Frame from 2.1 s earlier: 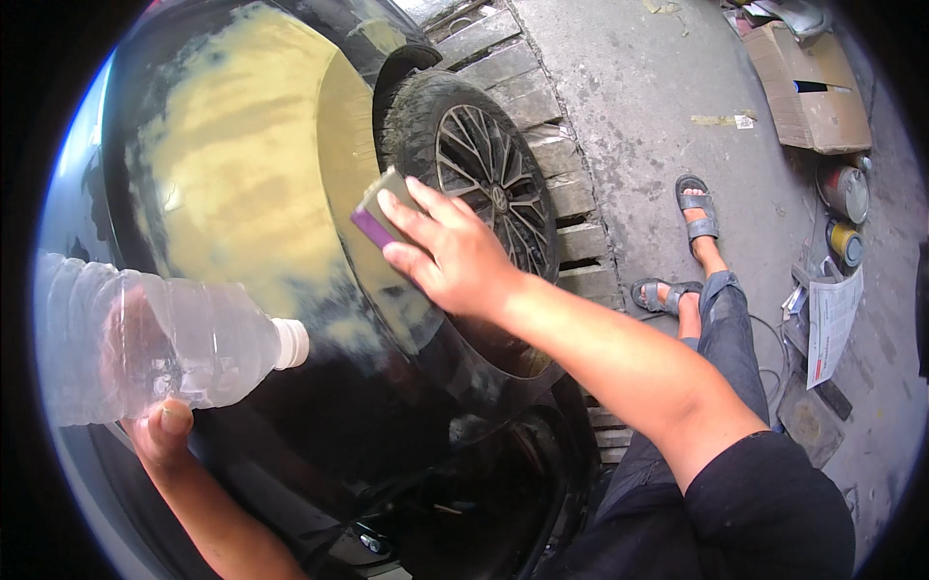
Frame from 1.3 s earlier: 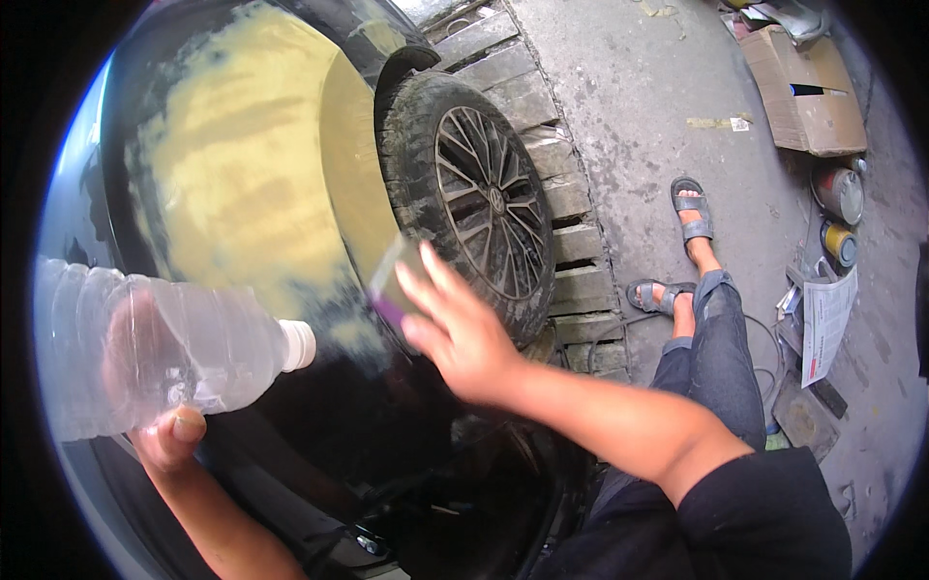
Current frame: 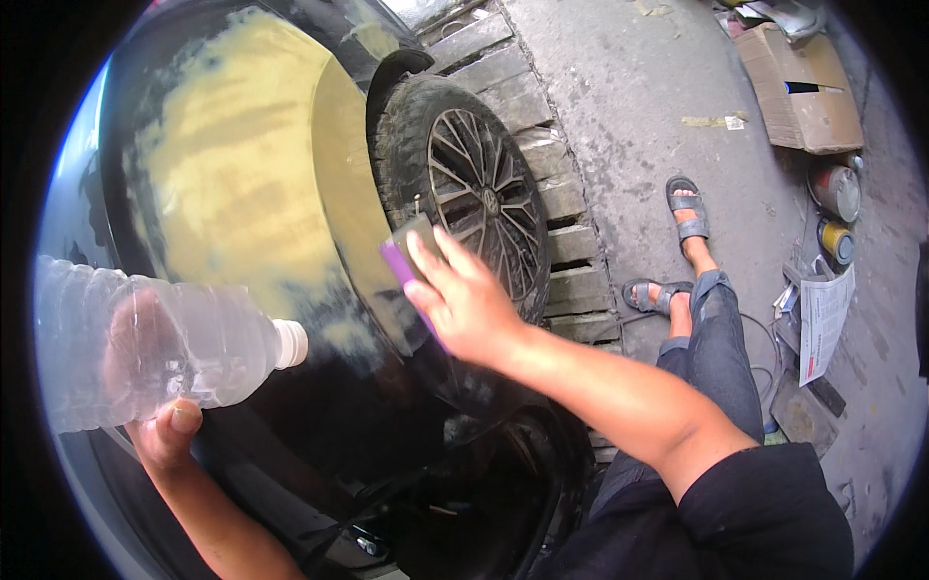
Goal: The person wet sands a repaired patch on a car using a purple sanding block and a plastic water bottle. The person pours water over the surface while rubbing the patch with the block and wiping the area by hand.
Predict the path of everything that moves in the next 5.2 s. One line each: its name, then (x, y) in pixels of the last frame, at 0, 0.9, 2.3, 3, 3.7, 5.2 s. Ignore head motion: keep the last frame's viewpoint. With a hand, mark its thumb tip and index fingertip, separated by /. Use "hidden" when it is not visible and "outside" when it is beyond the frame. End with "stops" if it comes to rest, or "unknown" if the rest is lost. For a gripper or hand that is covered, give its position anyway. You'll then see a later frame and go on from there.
purple sanding block: (427, 275) (455, 329) (369, 242) (408, 292) (353, 203) (418, 295)
clear plastic water bottle: (163, 345) (182, 341) (154, 357) (150, 360) (155, 358) (151, 368)
left hand: (177, 410)/(139, 296) (174, 409)/(138, 299) (195, 395)/(139, 288) (200, 385)/(139, 270) (210, 386)/(140, 268) (204, 392)/(142, 278)
right hand: (414, 304)/(418, 251) (425, 335)/(426, 285) (356, 226)/(368, 175) (386, 274)/(397, 221) (347, 195)/(364, 152) (403, 281)/(414, 231)

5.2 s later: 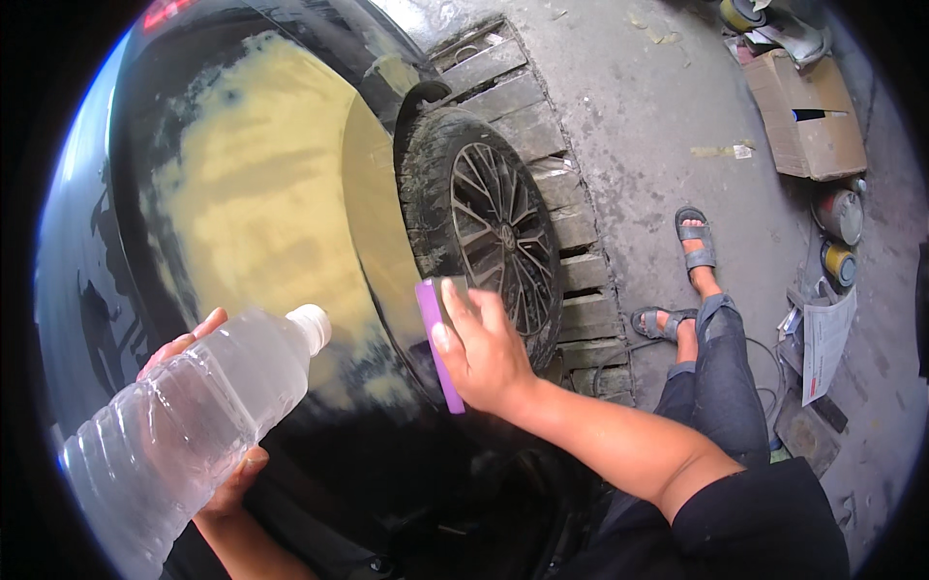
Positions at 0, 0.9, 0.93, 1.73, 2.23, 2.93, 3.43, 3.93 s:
purple sanding block: (450, 342) (440, 338) (435, 322) (405, 308) (396, 283) (401, 139) (389, 216) (394, 182)
left hand: (257, 450)/(175, 330) (270, 443)/(186, 318) (271, 441)/(187, 317) (269, 442)/(188, 319) (271, 436)/(188, 321) (273, 442)/(190, 310) (272, 462)/(186, 333) (264, 453)/(209, 335)
right hand: (436, 329)/(446, 279) (423, 347)/(427, 289) (415, 318)/(420, 259) (378, 308)/(378, 245) (380, 303)/(369, 241) (378, 130)/(388, 95) (374, 196)/(384, 156) (391, 203)/(379, 164)

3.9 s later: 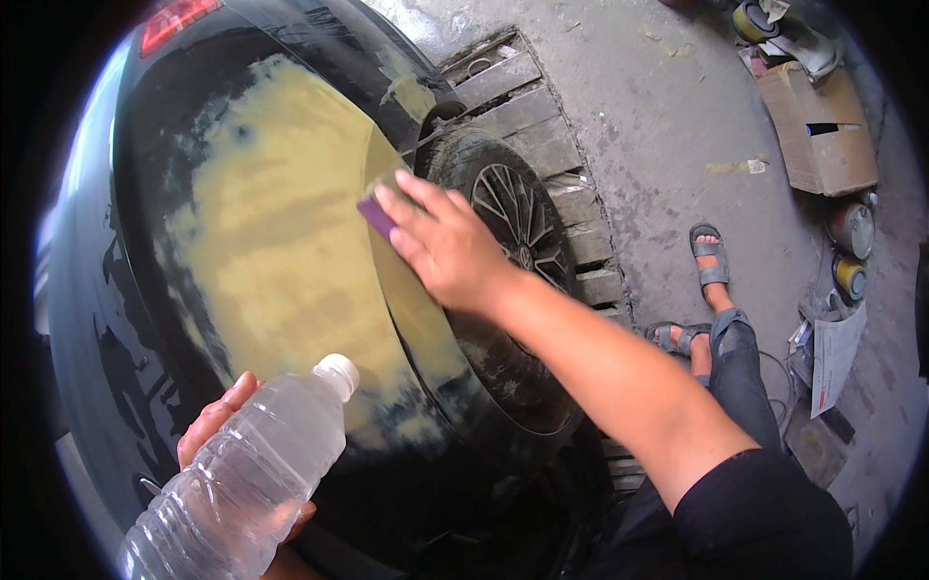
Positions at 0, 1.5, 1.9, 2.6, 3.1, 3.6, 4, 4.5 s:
purple sanding block: (402, 229) (410, 287) (415, 235) (442, 343) (438, 315) (433, 264) (425, 314) (426, 322)
left hand: (301, 503)/(232, 390) (293, 491)/(215, 376) (296, 485)/(216, 368) (295, 489)/(210, 379) (294, 488)/(214, 378) (300, 483)/(222, 375) (301, 487)/(219, 377) (300, 491)/(206, 379)
right hand: (401, 250)/(387, 211) (402, 287)/(389, 242) (401, 233)/(395, 192) (425, 347)/(415, 301) (424, 310)/(418, 267) (419, 274)/(409, 232) (431, 331)/(407, 296) (429, 338)/(409, 296)

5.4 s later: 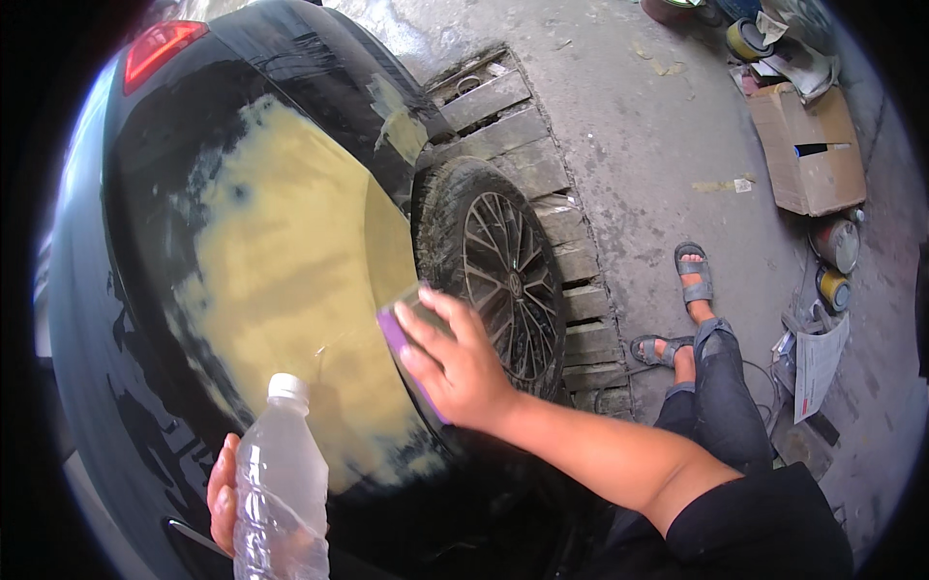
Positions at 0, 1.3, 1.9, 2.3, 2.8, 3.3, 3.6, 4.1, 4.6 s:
purple sanding block: (422, 352) (402, 310) (407, 224) (406, 272) (405, 228) (405, 219) (412, 248) (405, 231) (419, 251)
left hand: (246, 536)/(196, 460) (319, 534)/(213, 505) (293, 523)/(201, 497) (319, 538)/(212, 504) (327, 537)/(216, 501) (330, 532)/(218, 502) (326, 543)/(215, 506) (324, 538)/(219, 500) (311, 523)/(221, 490)
right hand: (407, 341)/(398, 295) (383, 287)/(385, 241) (388, 216)/(395, 181) (385, 263)/(391, 216) (387, 223)/(394, 186) (388, 219)/(392, 182) (415, 284)/(397, 241) (408, 253)/(396, 214) (413, 271)/(405, 232)

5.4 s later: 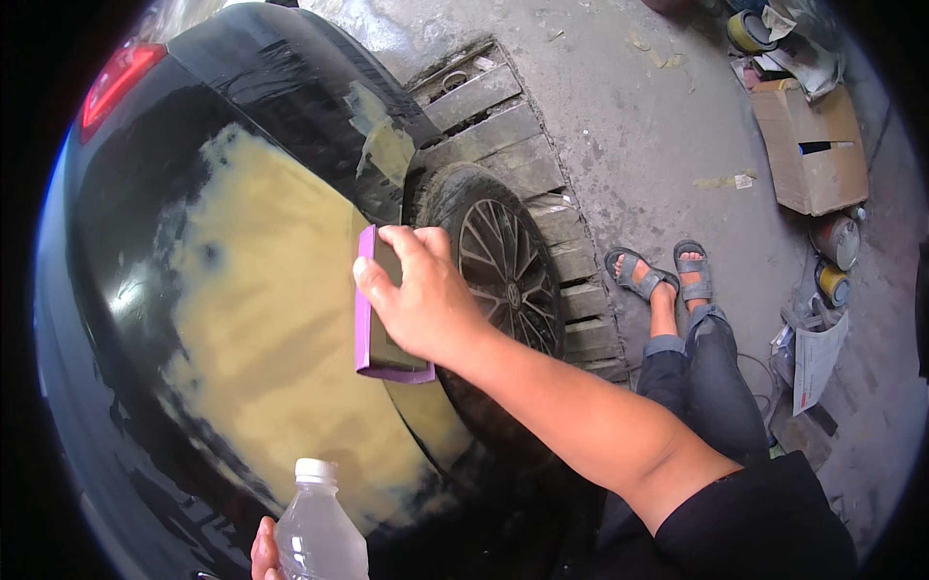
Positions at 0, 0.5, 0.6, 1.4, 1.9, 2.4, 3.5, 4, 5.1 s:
purple sanding block: (389, 307) (402, 312) (375, 276) (402, 347) (399, 303) (396, 333) (402, 357) (405, 311) (395, 359)
left hand: outside/(252, 563) outside/(256, 532) outside/(242, 533) outside/(272, 570) (276, 572)/(263, 527) (261, 562)/(255, 511) (352, 574)/(250, 564) (332, 566)/(252, 558) (253, 557)/(254, 505)
right hand: (374, 274)/(400, 236) (377, 251)/(414, 237) (362, 230)/(404, 219) (377, 292)/(408, 259) (389, 315)/(383, 265) (394, 342)/(381, 293) (393, 348)/(391, 298) (391, 297)/(403, 258) (381, 312)/(394, 278)

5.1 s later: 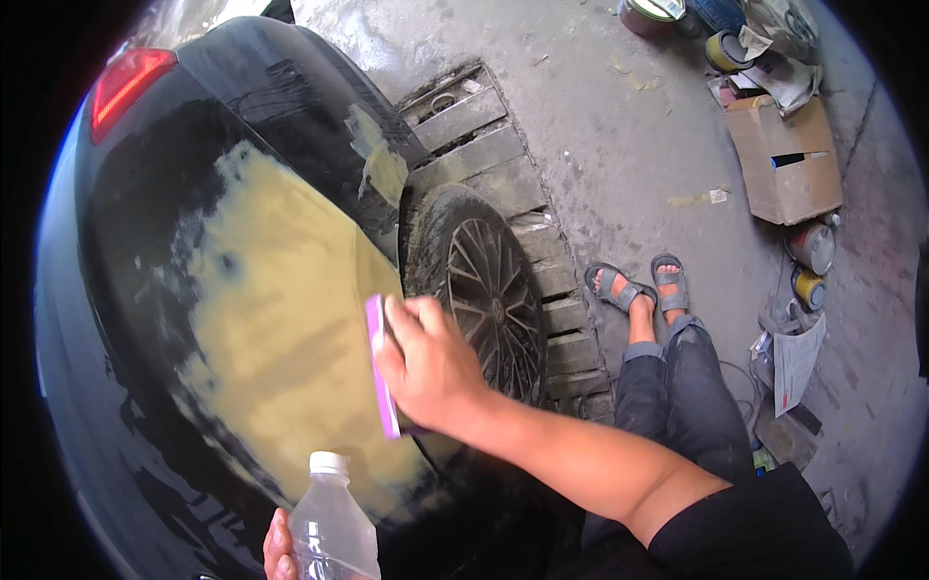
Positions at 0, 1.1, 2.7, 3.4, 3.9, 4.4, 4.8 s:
purple sanding block: (393, 365) (396, 282) (392, 292) (394, 347) (393, 360) (407, 403) (434, 420)
left hand: (258, 555)/(258, 505) (299, 540)/(269, 524) (328, 552)/(259, 567) outside/(265, 549) (326, 561)/(244, 552) (359, 564)/(262, 546) (350, 575)/(269, 537)
right hand: (381, 322)/(392, 291) (407, 315)/(383, 279) (401, 315)/(381, 276) (399, 358)/(376, 317) (388, 381)/(365, 344) (409, 420)/(388, 388) (427, 428)/(412, 390)

